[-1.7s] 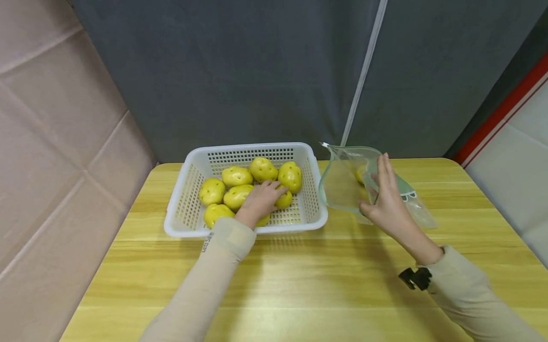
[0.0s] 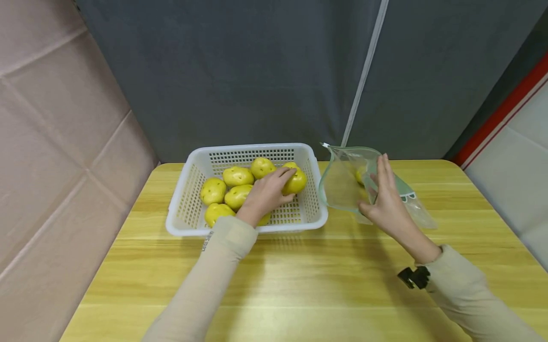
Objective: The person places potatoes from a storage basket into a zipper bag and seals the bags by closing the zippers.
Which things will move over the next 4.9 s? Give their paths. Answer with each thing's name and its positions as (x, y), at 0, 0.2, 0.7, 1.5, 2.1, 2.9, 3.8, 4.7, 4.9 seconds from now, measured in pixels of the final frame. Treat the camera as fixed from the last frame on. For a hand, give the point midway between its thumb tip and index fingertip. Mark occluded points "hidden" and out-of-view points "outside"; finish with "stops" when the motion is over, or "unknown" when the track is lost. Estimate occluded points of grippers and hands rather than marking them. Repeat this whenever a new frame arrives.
yellow potato: (294, 181) (297, 178) (309, 171) (327, 174) (338, 182) (342, 184) hidden hidden hidden
left hand: (295, 181) (298, 176) (308, 172) (327, 178) (338, 189) (344, 189) (322, 178) (277, 191) (273, 195)
right hand: (374, 178) (374, 179) (372, 179) (373, 178) (373, 178) (373, 173) (381, 165) stops

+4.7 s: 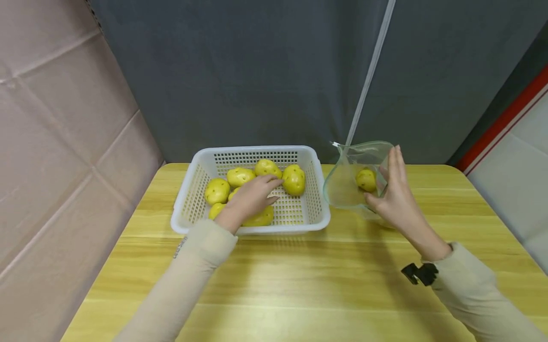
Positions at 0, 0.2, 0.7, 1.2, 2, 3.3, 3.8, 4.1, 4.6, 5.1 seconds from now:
yellow potato: (259, 215) (259, 215) (259, 215) (259, 215) (263, 212) (268, 207) (277, 195) (282, 189) (298, 183) (316, 182)
left hand: (280, 192) (277, 196) (267, 204) (263, 215) (268, 216) (272, 210) (280, 198) (285, 192) (302, 189) (319, 190)

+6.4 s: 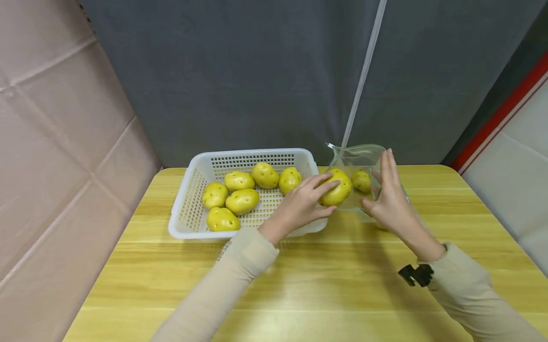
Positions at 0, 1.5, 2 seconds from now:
yellow potato: (335, 188) (354, 202) (354, 202)
left hand: (338, 196) (305, 189) (277, 192)

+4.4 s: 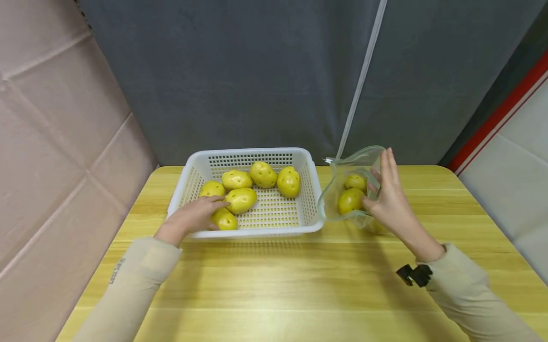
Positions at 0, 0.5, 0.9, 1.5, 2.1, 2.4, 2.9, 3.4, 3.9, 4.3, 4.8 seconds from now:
yellow potato: (222, 220) (223, 221) (224, 221) (224, 220) (224, 219) (224, 218) (227, 207) (248, 195) (278, 192) (299, 191) (322, 192)
left hand: (222, 219) (224, 221) (224, 223) (225, 220) (224, 219) (224, 217) (228, 207) (249, 196) (278, 193) (301, 193) (323, 193)

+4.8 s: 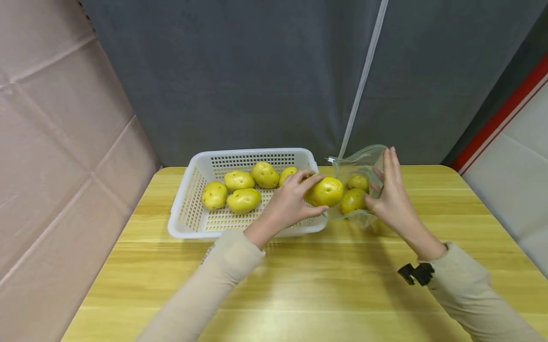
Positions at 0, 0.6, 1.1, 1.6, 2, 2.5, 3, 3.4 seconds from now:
yellow potato: (325, 192) (345, 196) (347, 196) (350, 200) stops
left hand: (326, 193) (347, 199) (347, 198) (351, 203) (352, 203) (334, 192) (293, 181) (268, 183)
right hand: (380, 171) (381, 169) (383, 168) (384, 166) (387, 165) stops

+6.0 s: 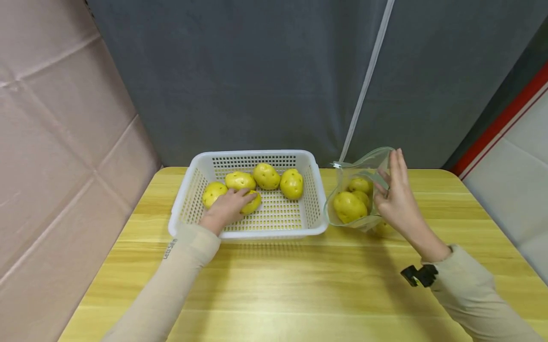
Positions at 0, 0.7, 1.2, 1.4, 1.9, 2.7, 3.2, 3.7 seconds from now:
yellow potato: (247, 202) (264, 187) (277, 181) (287, 178) (308, 182) (336, 187) (351, 190) (354, 193)
left hand: (249, 207) (265, 192) (278, 185) (287, 183) (306, 188) (335, 194) (347, 199) (353, 201)

